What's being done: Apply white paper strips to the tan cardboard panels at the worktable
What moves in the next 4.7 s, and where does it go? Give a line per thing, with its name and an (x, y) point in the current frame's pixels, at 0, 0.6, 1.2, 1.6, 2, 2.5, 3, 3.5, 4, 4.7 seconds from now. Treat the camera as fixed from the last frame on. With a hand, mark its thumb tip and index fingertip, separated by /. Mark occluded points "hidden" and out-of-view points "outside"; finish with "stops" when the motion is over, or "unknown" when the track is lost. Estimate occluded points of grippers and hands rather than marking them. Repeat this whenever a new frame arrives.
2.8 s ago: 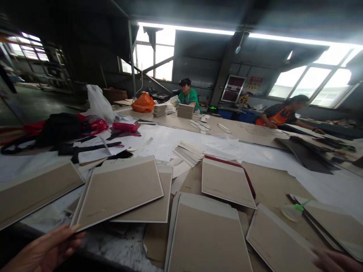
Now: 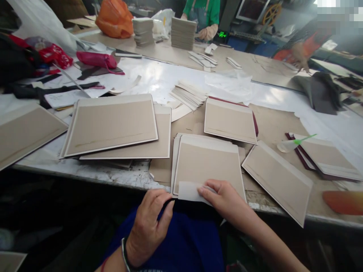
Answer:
white paper strip: (197, 193) (194, 185) (194, 186) (194, 187) (194, 186) (195, 188) (209, 190) stops
left hand: (169, 204)/(174, 199) (166, 197)/(180, 187) (166, 195)/(180, 186) (165, 194)/(181, 188) (165, 195)/(182, 188) (168, 197)/(183, 190) (169, 196)/(187, 191) (170, 196)/(190, 194) stops
right hand: (199, 189)/(206, 200) (194, 180)/(202, 192) (194, 180)/(201, 192) (195, 181)/(202, 192) (195, 182)/(201, 192) (197, 186)/(203, 195) (241, 195)/(247, 207) (237, 195)/(243, 201) stops

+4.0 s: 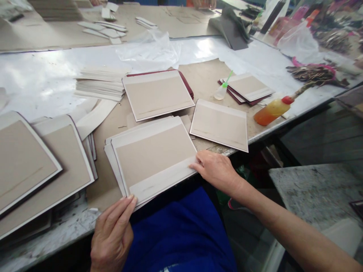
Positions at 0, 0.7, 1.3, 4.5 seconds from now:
tan cardboard panel: (155, 158) (155, 158) (155, 158) (134, 138)
tan cardboard panel: (158, 94) (158, 94) (158, 94) (190, 89)
white paper strip: (163, 180) (164, 179) (166, 178) (131, 173)
left hand: (125, 216)/(137, 202) (126, 215)/(138, 201) (126, 216)/(135, 202) (98, 191)/(112, 177)
right hand: (191, 164)/(199, 164) (192, 164)/(199, 165) (204, 160)/(201, 163) (249, 118)/(258, 120)

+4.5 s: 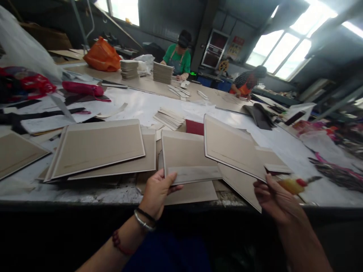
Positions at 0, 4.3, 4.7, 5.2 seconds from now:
tan cardboard panel: (188, 157) (184, 162) (160, 164) (158, 175)
tan cardboard panel: (233, 147) (208, 202) (186, 198) (199, 181)
white paper strip: (193, 173) (164, 195) (152, 182) (153, 190)
left hand: (180, 173)/(179, 171) (174, 197)/(174, 190) (163, 191)/(163, 187) (152, 188)/(154, 190)
right hand: (263, 176)/(269, 181) (238, 188)/(226, 193) (214, 174)/(210, 182) (219, 165)/(215, 169)

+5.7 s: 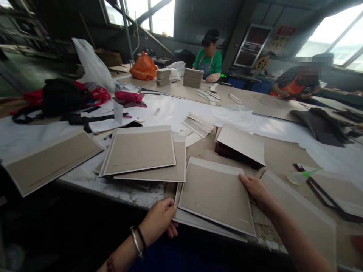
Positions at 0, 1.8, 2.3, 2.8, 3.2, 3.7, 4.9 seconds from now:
tan cardboard panel: (216, 195) (211, 184) stops
bunch of white paper strips: hidden (179, 136) (182, 134) (179, 170) (171, 227) (189, 258) (175, 242)
right hand: (238, 173)/(238, 183) (187, 148)/(182, 132) (192, 137)/(190, 136) (193, 174)/(189, 175) (191, 235)/(189, 223) (205, 230)/(202, 238) (206, 240)/(209, 252)

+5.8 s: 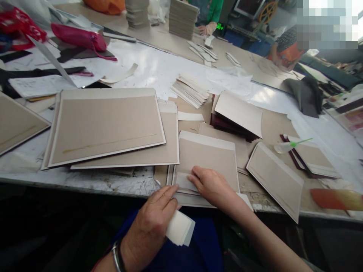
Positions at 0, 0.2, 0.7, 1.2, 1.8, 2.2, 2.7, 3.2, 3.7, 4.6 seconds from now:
bunch of white paper strips: (179, 227) (178, 227) (179, 224) (180, 224) (181, 222) (176, 223) (175, 224) (174, 224) (174, 222) (176, 225)
white paper strip: (190, 182) (189, 183) (188, 183) (187, 184) (200, 184) (196, 184) (193, 183) (192, 184) (192, 185) (205, 181)
left hand: (175, 208)/(179, 206) (173, 208)/(178, 206) (173, 207)/(179, 205) (173, 205)/(181, 201) (176, 207)/(182, 205) (171, 209)/(179, 201) (171, 212)/(178, 203) (168, 211)/(178, 202) (169, 212)/(177, 202) (174, 212)/(182, 207)
right hand: (190, 176)/(194, 181) (189, 176)/(193, 181) (189, 175)/(192, 179) (189, 177)/(191, 180) (225, 185)/(230, 190) (228, 185)/(233, 187) (228, 186)/(233, 187) (227, 188)/(233, 188) (233, 188)/(240, 185) (244, 190)/(243, 192)

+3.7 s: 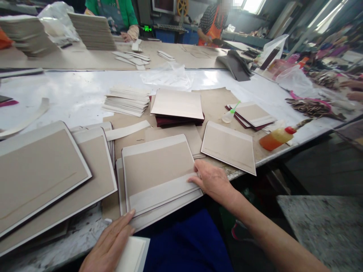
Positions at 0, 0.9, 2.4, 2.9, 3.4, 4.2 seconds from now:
tan cardboard panel: (159, 173) (161, 170) (158, 185) stops
tan cardboard panel: (229, 147) (229, 147) (229, 147) (231, 148) (210, 155) (155, 173)
bunch of white paper strips: (134, 255) (127, 262) hidden hidden outside outside
white paper strip: (162, 194) (167, 187) (165, 206) stops
right hand: (192, 178)/(198, 172) (189, 180)/(194, 180) (234, 166)/(234, 160) (257, 172)/(259, 172) unknown

